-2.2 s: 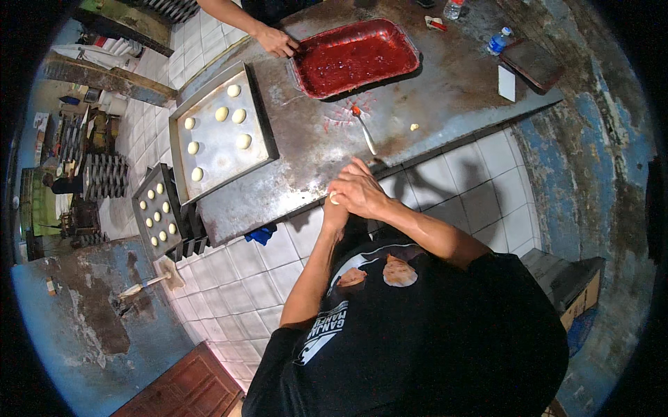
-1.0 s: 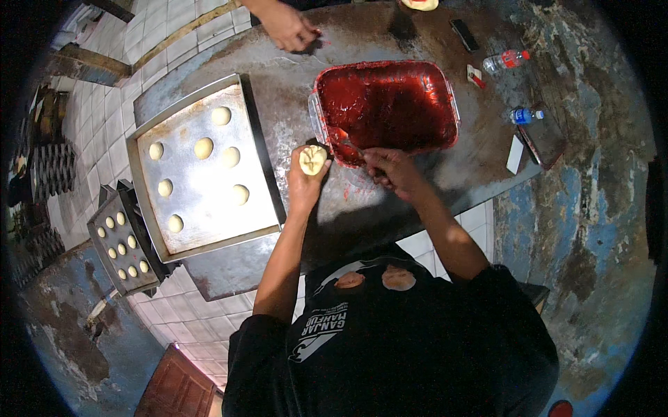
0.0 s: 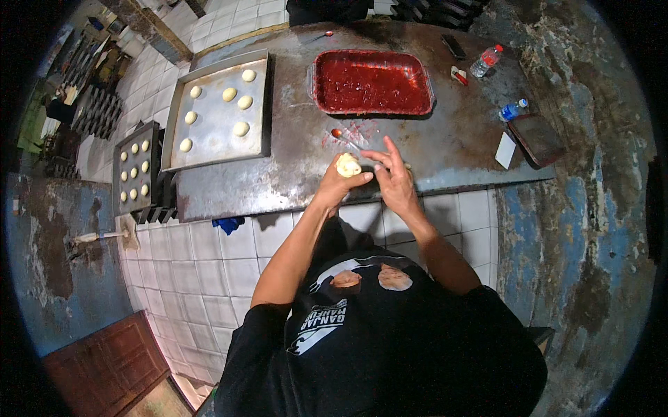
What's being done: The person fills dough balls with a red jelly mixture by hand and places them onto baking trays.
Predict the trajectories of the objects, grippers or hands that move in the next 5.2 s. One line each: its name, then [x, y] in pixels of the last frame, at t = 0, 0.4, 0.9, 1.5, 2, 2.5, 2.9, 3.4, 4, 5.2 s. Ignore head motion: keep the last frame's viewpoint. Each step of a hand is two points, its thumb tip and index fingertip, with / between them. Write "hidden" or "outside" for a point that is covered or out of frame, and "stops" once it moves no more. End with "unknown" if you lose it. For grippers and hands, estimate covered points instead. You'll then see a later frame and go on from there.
pale dough ball: [348, 165] [348, 186] [314, 197] [295, 168] [295, 156] [296, 147] [251, 172] hidden hidden [210, 140]
left hand: [369, 176]/[357, 160] [367, 170]/[372, 163] [337, 187]/[332, 163] [274, 152]/[299, 131] [280, 143]/[303, 127] [294, 150]/[284, 134] [239, 169]/[238, 164] [191, 213]/[193, 210] [184, 201]/[186, 197] [257, 146]/[268, 157]
right hand: [375, 169]/[375, 142] [372, 177]/[388, 156] [346, 181]/[348, 146] [295, 172]/[302, 156] [276, 159]/[283, 154] [300, 128]/[288, 138] [244, 162]/[239, 168] [216, 148]/[213, 134] [209, 146]/[209, 136] [269, 164]/[268, 160]

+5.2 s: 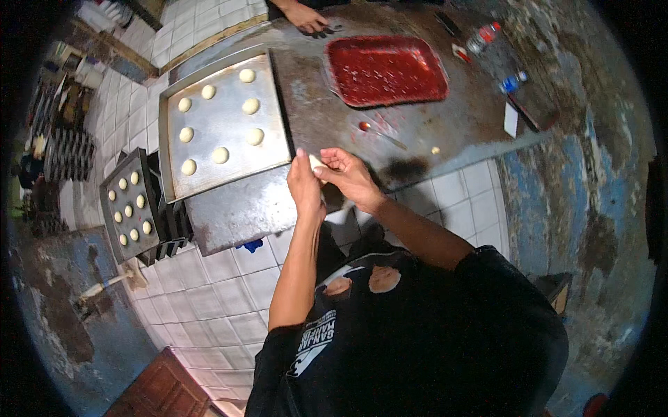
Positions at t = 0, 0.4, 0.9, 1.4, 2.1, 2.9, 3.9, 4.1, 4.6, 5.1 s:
metal spoon: [382, 136] [382, 136] [362, 129] [362, 132] [362, 136] [378, 140] [378, 140] [378, 140] [378, 140] hidden
pale dough ball: [315, 163] [356, 208] [325, 129] [310, 98] [326, 108] [399, 182] [320, 203] [267, 196] [226, 152] hidden
left hand: [299, 153]/[313, 163] [361, 203]/[360, 194] [345, 139]/[326, 118] [323, 102]/[315, 91] [333, 114]/[326, 101] [416, 169]/[417, 167] [300, 189]/[312, 177] [252, 177]/[266, 157] [198, 159]/[204, 152] [181, 217]/[180, 211]
right hand: [316, 172]/[312, 167] [366, 198]/[362, 192] [375, 135]/[375, 134] [358, 99]/[358, 101] [377, 145]/[375, 135] [417, 181]/[424, 158] [322, 206]/[319, 180] [270, 179]/[267, 178] [217, 143]/[222, 146] [218, 127]/[219, 113]

